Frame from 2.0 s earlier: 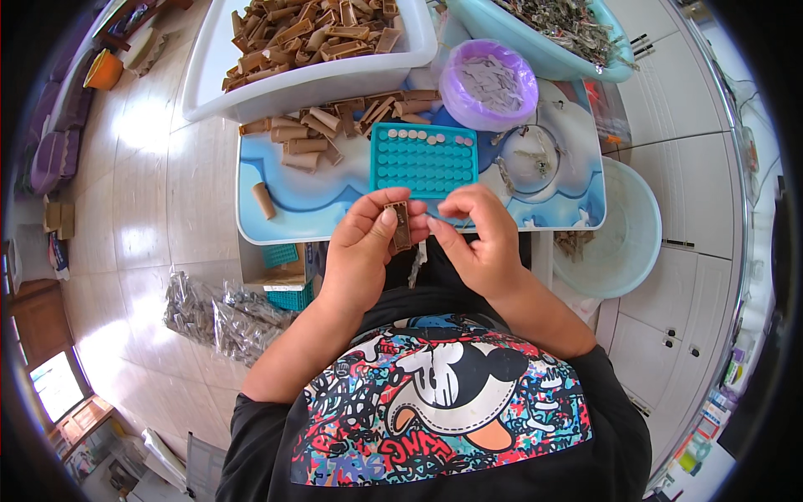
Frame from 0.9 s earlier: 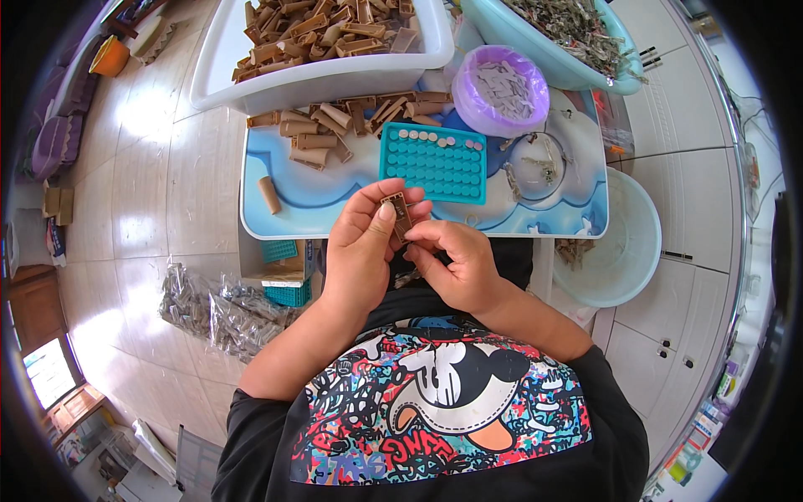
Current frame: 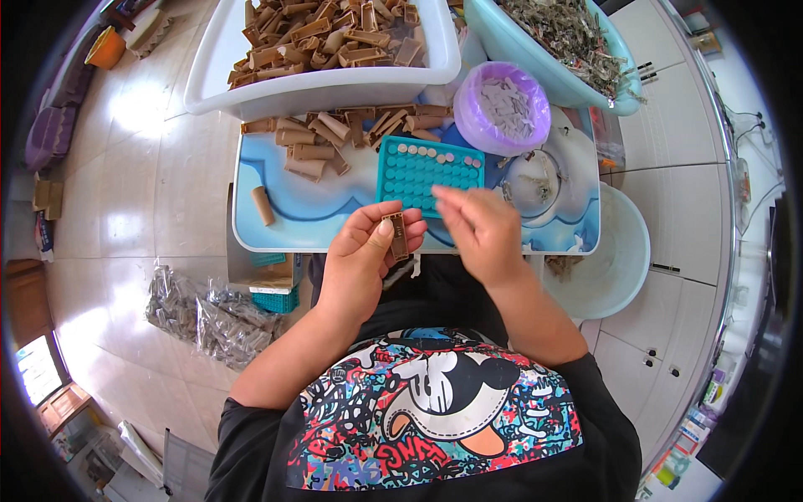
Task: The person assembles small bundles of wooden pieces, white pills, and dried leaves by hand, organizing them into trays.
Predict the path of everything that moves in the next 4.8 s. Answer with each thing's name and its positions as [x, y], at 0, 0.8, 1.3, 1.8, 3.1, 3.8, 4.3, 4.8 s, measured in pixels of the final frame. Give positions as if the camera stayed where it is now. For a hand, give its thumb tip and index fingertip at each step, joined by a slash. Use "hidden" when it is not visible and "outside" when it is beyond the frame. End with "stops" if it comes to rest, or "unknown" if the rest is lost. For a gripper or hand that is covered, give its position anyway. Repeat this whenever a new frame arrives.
brown plastic casing half: [397, 236] [400, 227] [400, 226] [400, 227] [398, 228] [373, 237] [370, 243] [379, 243]
brown plastic casing cover: [312, 152] [312, 152] [312, 152] [312, 152] [312, 152] [312, 152] [335, 150] [422, 148]
silver button battery: [449, 157] [404, 212] [403, 215] hidden hidden hidden hidden hidden
silver button battery: [440, 158] [440, 158] [443, 158] [403, 209] hidden hidden hidden hidden
silver button battery: [432, 153] [432, 153] [432, 153] [432, 153] [401, 211] hidden hidden hidden
left hand: [385, 218]/[398, 205] [390, 211]/[403, 204] [391, 209]/[404, 203] [390, 210]/[405, 203] [391, 211]/[406, 203] [366, 217]/[378, 211] [367, 220]/[378, 215] [369, 214]/[387, 214]
right hand: [438, 213]/[436, 198] [413, 219]/[419, 214] [453, 161]/[455, 157] [415, 213]/[421, 208] [411, 212]/[416, 207] [369, 176]/[360, 169] [371, 162]/[371, 152] [445, 131]/[433, 133]

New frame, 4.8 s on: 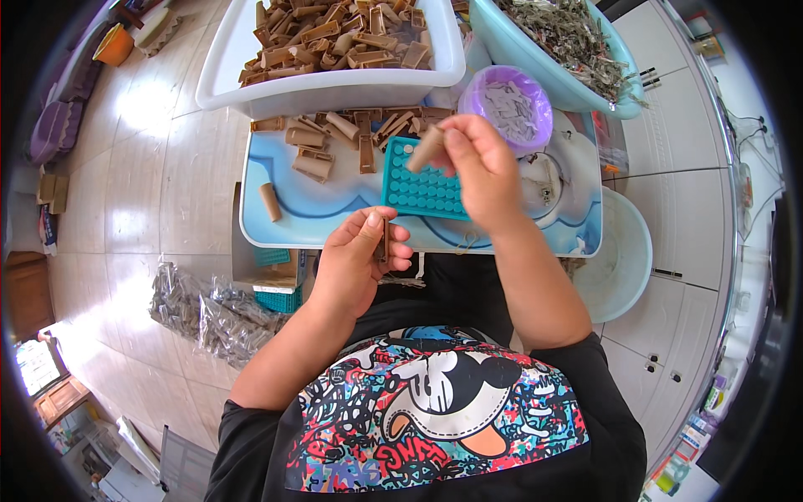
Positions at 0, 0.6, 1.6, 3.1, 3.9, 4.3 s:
brown plastic casing half: [383, 241] [405, 253] [407, 255] [412, 257] [445, 252] [438, 242]
brown plastic casing cover: [425, 148] [527, 191] hidden [418, 258] [448, 249] [441, 239]
wired LED light module: [399, 281] [419, 295] [413, 282] hidden hidden [424, 304]
left hand: [373, 213]/[391, 213] [402, 221]/[418, 225] [405, 221]/[418, 219] [405, 225]/[431, 220] [438, 269]/[429, 246] [429, 249]/[439, 233]
right hand: [448, 132]/[436, 134] [536, 199]/[543, 187] [494, 201]/[500, 192] [416, 281]/[419, 229] [462, 255]/[455, 230] [458, 232]/[458, 209]

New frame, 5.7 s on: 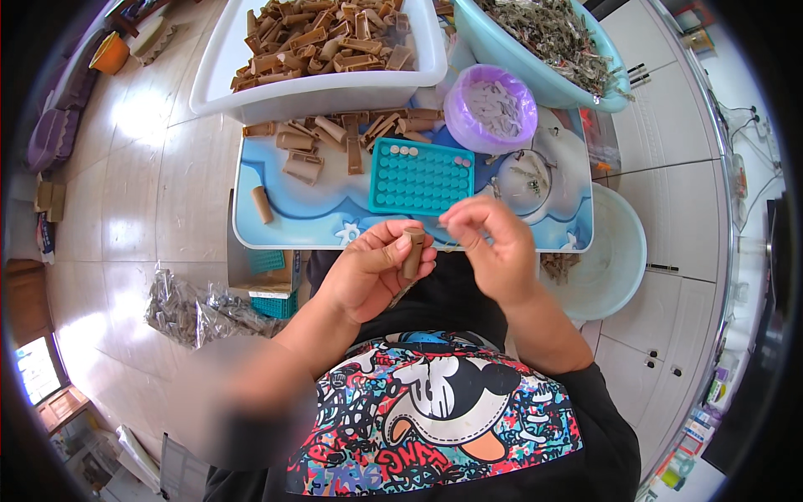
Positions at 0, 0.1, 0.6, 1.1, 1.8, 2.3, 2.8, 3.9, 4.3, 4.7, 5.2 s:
brown plastic casing half: [412, 254] [411, 253] [413, 254] [414, 256] [414, 254] [426, 252] [635, 215] hidden hidden hidden hidden
brown plastic casing cover: [413, 254] [412, 253] [414, 254] [414, 256] [414, 254] [426, 252] [635, 215] hidden hidden hidden hidden
wired LED light module: [401, 294] [399, 293] [399, 296] [401, 298] [405, 303] [435, 300] [620, 243] hidden hidden hidden hidden
tangled bunch of LED modules: [531, 179] [531, 179] [531, 179] [531, 179] [531, 179] [531, 179] [531, 179] [538, 188] [534, 189] [554, 192] [551, 189]
left hand: [403, 237]/[417, 226] [403, 237]/[417, 226] [406, 233]/[422, 226] [408, 234]/[422, 232] [405, 230]/[413, 244] [406, 226]/[405, 232] [309, 178]/[297, 155] [315, 172]/[305, 148] [494, 217]/[508, 184] [527, 198]/[527, 185] [523, 190]/[520, 182]
right hand: [453, 225]/[456, 224] [443, 242]/[446, 237] [431, 242]/[434, 236] [430, 242]/[436, 239] [427, 234]/[434, 235] [420, 266]/[430, 237] [633, 224]/[639, 216] [557, 175]/[547, 168] [556, 177]/[546, 176] [563, 177]/[554, 181] [565, 176]/[555, 179]

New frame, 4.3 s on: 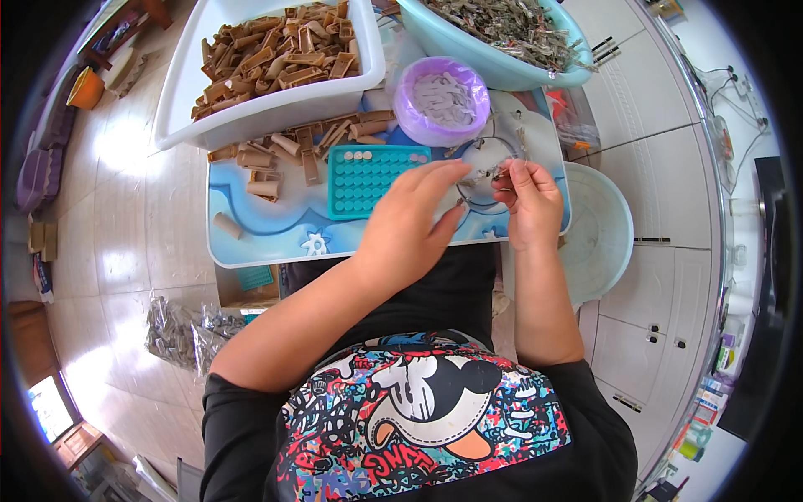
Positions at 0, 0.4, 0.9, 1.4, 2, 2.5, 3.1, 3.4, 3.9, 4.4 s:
tangled bunch of LED modules: [492, 176] [514, 177] [511, 174] [510, 177] [533, 182] [522, 190] [509, 204] [509, 204] [506, 206] [523, 217]
left hand: [454, 210]/[463, 174] [491, 186]/[490, 173] [487, 178]/[484, 171] [482, 179]/[484, 175] [473, 169]/[476, 162] [484, 183]/[489, 185] [496, 195]/[491, 196] [493, 187]/[488, 194] [489, 190]/[483, 192] [480, 175]/[491, 172]
right hand: [519, 160]/[510, 161] [527, 159]/[518, 165] [530, 159]/[520, 163] [514, 178]/[511, 153] [528, 194]/[533, 156] [517, 197]/[523, 159] [507, 195]/[501, 181] [505, 194]/[499, 181] [509, 193]/[499, 181] [520, 192]/[504, 183]

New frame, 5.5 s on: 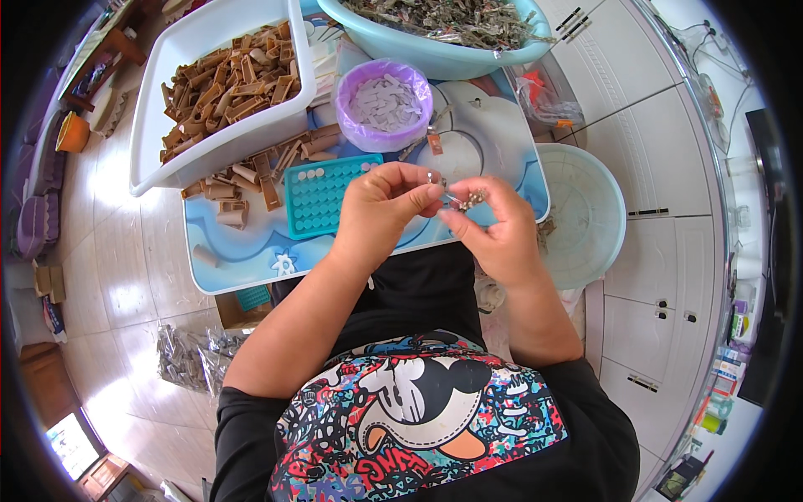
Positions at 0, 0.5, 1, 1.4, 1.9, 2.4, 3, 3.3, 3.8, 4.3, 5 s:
tangled bunch of LED modules: [458, 197] [470, 191] [471, 192] [479, 190] [453, 205] [427, 185] stops
wired LED light module: hidden hidden hidden hidden [421, 189] [388, 238] [359, 257] [344, 266] [342, 266] [363, 288] [349, 311]
brown plastic casing half: [206, 256] [206, 256] [206, 256] [206, 256] [206, 256] [206, 256] [206, 256] [206, 256] [206, 256] [207, 252] [234, 252]
left hand: [436, 186]/[433, 180] [440, 191]/[431, 182] [441, 194]/[429, 184] [444, 191]/[434, 181] [422, 168]/[433, 163] [344, 247]/[360, 234] [318, 250]/[345, 232] [331, 261]/[357, 244] [358, 281]/[343, 222] [224, 235]/[201, 237] [246, 247]/[240, 235]
right hand: [444, 216]/[458, 185] [467, 188]/[463, 187] [466, 189]/[462, 191] [475, 181]/[469, 182] [455, 216]/[459, 207] [418, 238]/[421, 236] [369, 306]/[361, 286] [357, 260]/[348, 250] [358, 270]/[352, 263] [372, 252]/[367, 248] [352, 264]/[349, 259]

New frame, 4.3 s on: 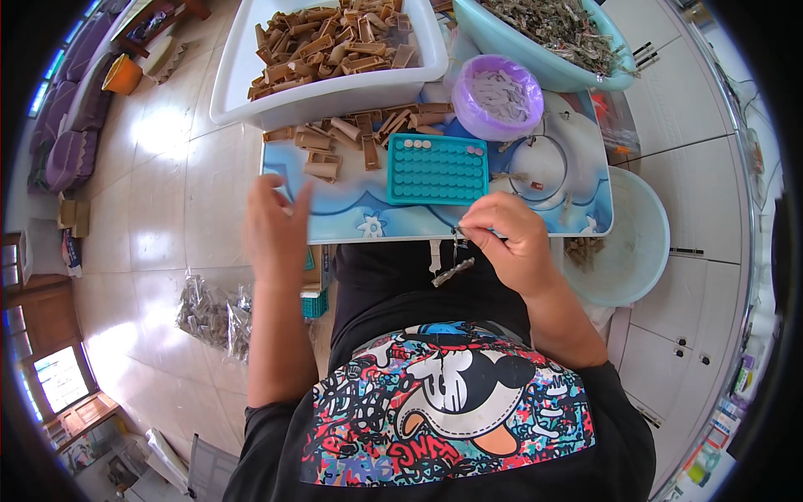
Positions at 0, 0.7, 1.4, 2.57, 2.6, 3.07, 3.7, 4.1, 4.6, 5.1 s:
silver button battery: [427, 144] [427, 144] [427, 144] [427, 144] [427, 144] [427, 144] [423, 145] [395, 193] [393, 201] hidden
silver button battery: [418, 144] [418, 144] [418, 144] [418, 144] [418, 144] [418, 144] [418, 144] [418, 144] [416, 145] [388, 198]
wired LED light module: [454, 262] [440, 282] [421, 287] [420, 280] [420, 280] [400, 267] [399, 253] stops
brown plastic casing half: [281, 201] [314, 206] [429, 246] [411, 226] [410, 226] [408, 227] [398, 219] stops
left hand: [307, 185]/[279, 184] [332, 202]/[324, 189] [420, 225]/[438, 215] [400, 214]/[406, 199] [400, 214]/[406, 199] [397, 216]/[407, 203] [387, 203]/[397, 192] [381, 198]/[392, 188] stops
right hand: [468, 229]/[468, 224] [450, 236]/[450, 230] [448, 227]/[444, 220] [426, 255]/[432, 242] [425, 254]/[431, 241] [416, 260]/[418, 245] [433, 150]/[429, 139] [407, 194]/[412, 188] [421, 150]/[423, 142] [399, 202]/[403, 196]

